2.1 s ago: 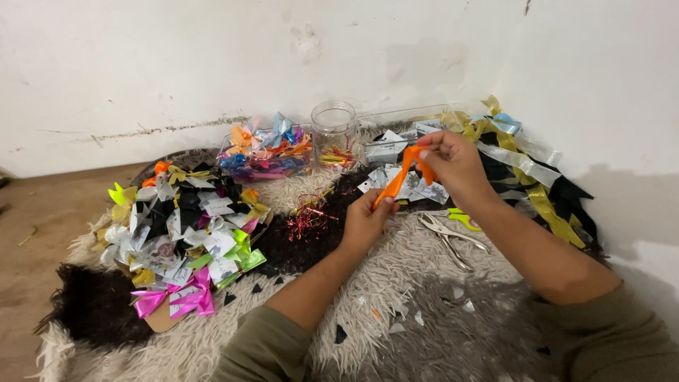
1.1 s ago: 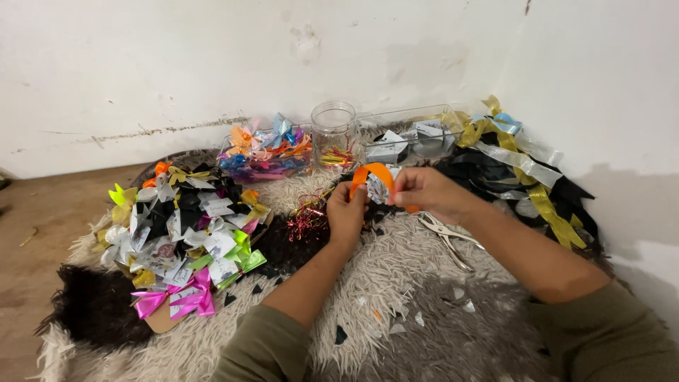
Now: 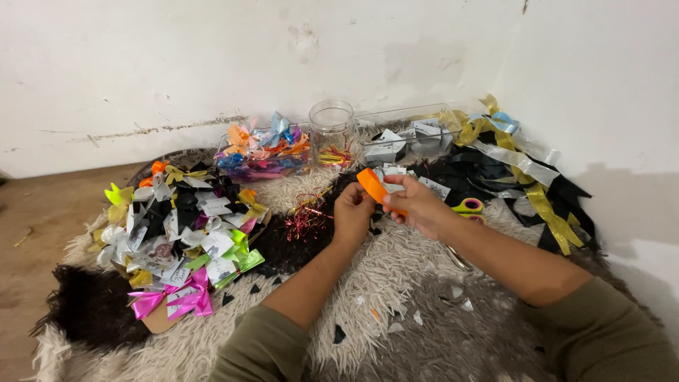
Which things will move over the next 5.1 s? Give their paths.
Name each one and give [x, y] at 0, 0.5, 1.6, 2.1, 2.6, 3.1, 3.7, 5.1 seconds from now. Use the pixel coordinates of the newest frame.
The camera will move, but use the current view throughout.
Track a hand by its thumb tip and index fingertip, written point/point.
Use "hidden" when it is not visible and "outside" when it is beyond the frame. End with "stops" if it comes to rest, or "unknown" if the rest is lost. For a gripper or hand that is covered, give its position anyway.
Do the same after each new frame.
orange ribbon: [373, 186] [375, 186] [393, 201] [371, 186] [382, 188] [395, 199] [393, 200] [386, 204]
left hand: [375, 192]/[374, 190] [385, 203]/[384, 202] [395, 208]/[394, 212] [374, 193]/[373, 205] [389, 201]/[386, 210] [396, 213]/[392, 217] [388, 207]/[387, 208] [389, 204]/[386, 204]
right hand: [383, 199]/[386, 179] [391, 194]/[389, 182] [400, 188]/[402, 183] [385, 201]/[386, 188] [394, 201]/[391, 195] [413, 152]/[395, 172] [398, 188]/[400, 193] [390, 197]/[389, 193]

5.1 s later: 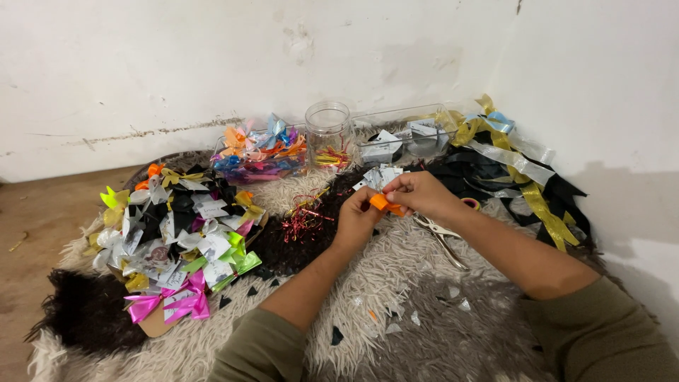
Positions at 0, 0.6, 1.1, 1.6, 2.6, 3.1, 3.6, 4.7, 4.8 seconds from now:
orange ribbon: [384, 204] [386, 205] [385, 214] [393, 210] [406, 205] [400, 199] [376, 184] stops
left hand: [386, 204]/[383, 204] [388, 200]/[388, 190] [387, 206]/[385, 198] [380, 203]/[384, 197] [395, 207]/[396, 203] [386, 200]/[388, 199] [364, 190]/[364, 184] stops
right hand: [388, 197]/[386, 193] [395, 197]/[396, 198] [392, 200]/[393, 197] [378, 207]/[375, 205] [325, 226]/[333, 226] [328, 189]/[332, 197] [387, 199]/[386, 197] [390, 202]/[388, 202] [388, 203]/[386, 203]

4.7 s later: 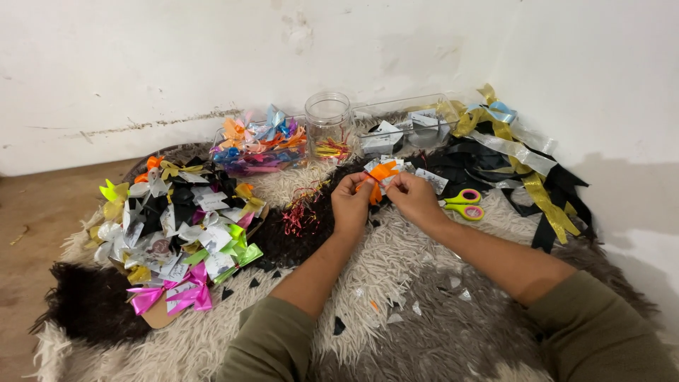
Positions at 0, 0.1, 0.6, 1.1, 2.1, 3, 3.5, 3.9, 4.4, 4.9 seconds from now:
orange ribbon: [380, 177] [379, 178] [380, 180] [382, 181] [383, 193] [383, 197] [389, 192] [379, 176] [392, 186] [398, 195]
red metallic twist tie: [378, 181] [376, 182] [374, 179] [374, 180] [388, 196] [388, 189] [387, 185] [381, 179] hidden hidden
left hand: [371, 180]/[368, 176] [370, 179]/[369, 177] [373, 181]/[371, 178] [373, 181]/[372, 180] [387, 191]/[383, 186] [388, 192]/[388, 186] [388, 192]/[389, 189] [366, 179]/[367, 176] [384, 188]/[384, 186] [394, 196]/[394, 196]
right hand: [392, 193]/[389, 194] [390, 194]/[388, 195] [382, 190]/[387, 190] [383, 190]/[386, 190] [393, 186]/[387, 183] [393, 190]/[393, 192] [398, 189]/[390, 179] [387, 187]/[388, 172] [390, 188]/[387, 182] [394, 188]/[393, 186]

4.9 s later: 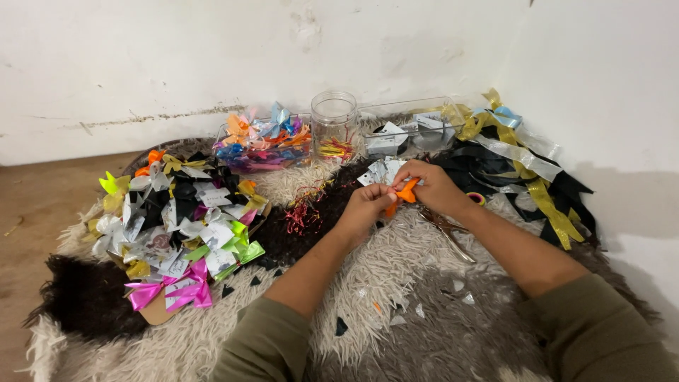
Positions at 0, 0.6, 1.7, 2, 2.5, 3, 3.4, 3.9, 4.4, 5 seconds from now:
orange ribbon: [401, 195] [385, 190] [397, 198] [396, 200] [388, 206] [388, 208] [389, 203] [389, 201] [385, 208] [392, 208]
left hand: [397, 196]/[397, 196] [381, 189]/[382, 189] [391, 198]/[392, 193] [393, 197]/[389, 196] [394, 197]/[393, 197] [391, 201]/[393, 200] [392, 198]/[393, 198] [391, 199]/[391, 193] [387, 195]/[390, 195] [394, 192]/[396, 193]
right hand: [396, 188]/[396, 186] [391, 189]/[391, 179] [392, 186]/[391, 187] [393, 191]/[390, 189] [394, 188]/[392, 190] [394, 191]/[390, 190] [396, 192]/[390, 190] [400, 191]/[393, 190] [395, 193]/[391, 194] [401, 197]/[400, 199]

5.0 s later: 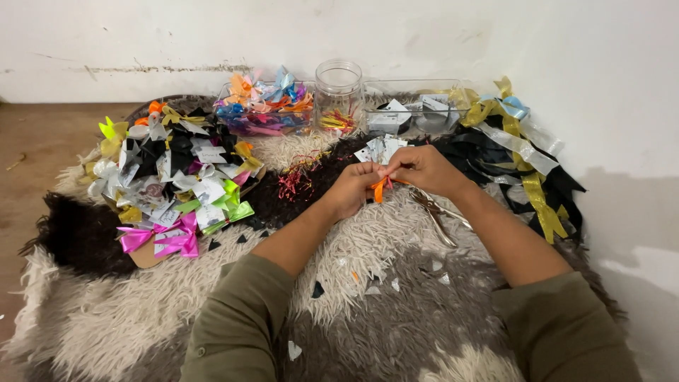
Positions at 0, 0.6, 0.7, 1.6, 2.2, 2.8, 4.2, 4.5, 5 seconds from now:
orange ribbon: [381, 186] [379, 176] [379, 176] [385, 173] [411, 140] [411, 145] [398, 140] [385, 149] [395, 140]
white printed paper tag: hidden hidden hidden hidden hidden hidden [379, 153] [382, 162] [392, 158]
left hand: [385, 171]/[387, 172] [386, 178]/[383, 170] [385, 180]/[383, 171] [386, 180]/[380, 154] [378, 170]/[383, 158] [401, 168]/[380, 140] [371, 139]/[370, 138] [374, 144]/[372, 135] [383, 156]/[388, 146]
right hand: [390, 175]/[389, 177] [388, 170]/[382, 171] [389, 170]/[383, 171] [390, 169]/[388, 169] [421, 141]/[417, 139] [418, 144]/[415, 141] [410, 138]/[407, 137] [397, 147]/[394, 146] [406, 139]/[406, 137]

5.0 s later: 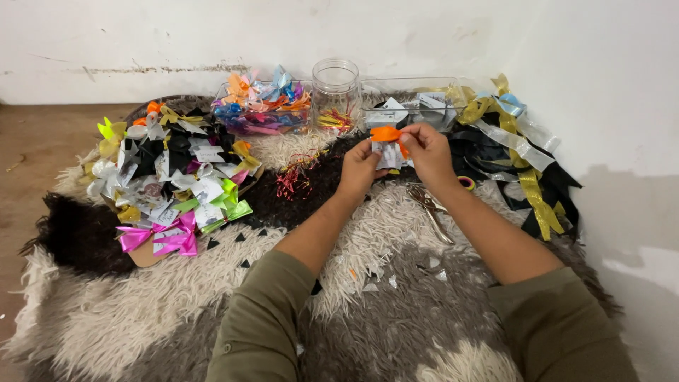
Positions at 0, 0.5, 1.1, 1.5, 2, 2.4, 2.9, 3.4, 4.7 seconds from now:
orange ribbon: [389, 137] [380, 144] [376, 149] [376, 150] [376, 151] [381, 149] [381, 151] [377, 153] [395, 148]
white printed paper tag: [387, 155] [390, 160] [389, 164] [387, 165] [387, 166] [379, 162] [378, 164] [383, 170] [387, 163]
left hand: [378, 153]/[383, 143] [383, 158]/[384, 148] [387, 159]/[383, 142] [391, 159]/[384, 146] [392, 157]/[383, 144] [384, 154]/[376, 143] [386, 155]/[378, 146] [393, 158]/[385, 150] [385, 150]/[381, 147]
right hand: [401, 135]/[400, 133] [395, 140]/[392, 140] [388, 149]/[391, 146] [387, 146]/[390, 144] [390, 149]/[391, 146] [396, 142]/[391, 135] [392, 144]/[391, 137] [393, 148]/[389, 141] [410, 150]/[404, 131]

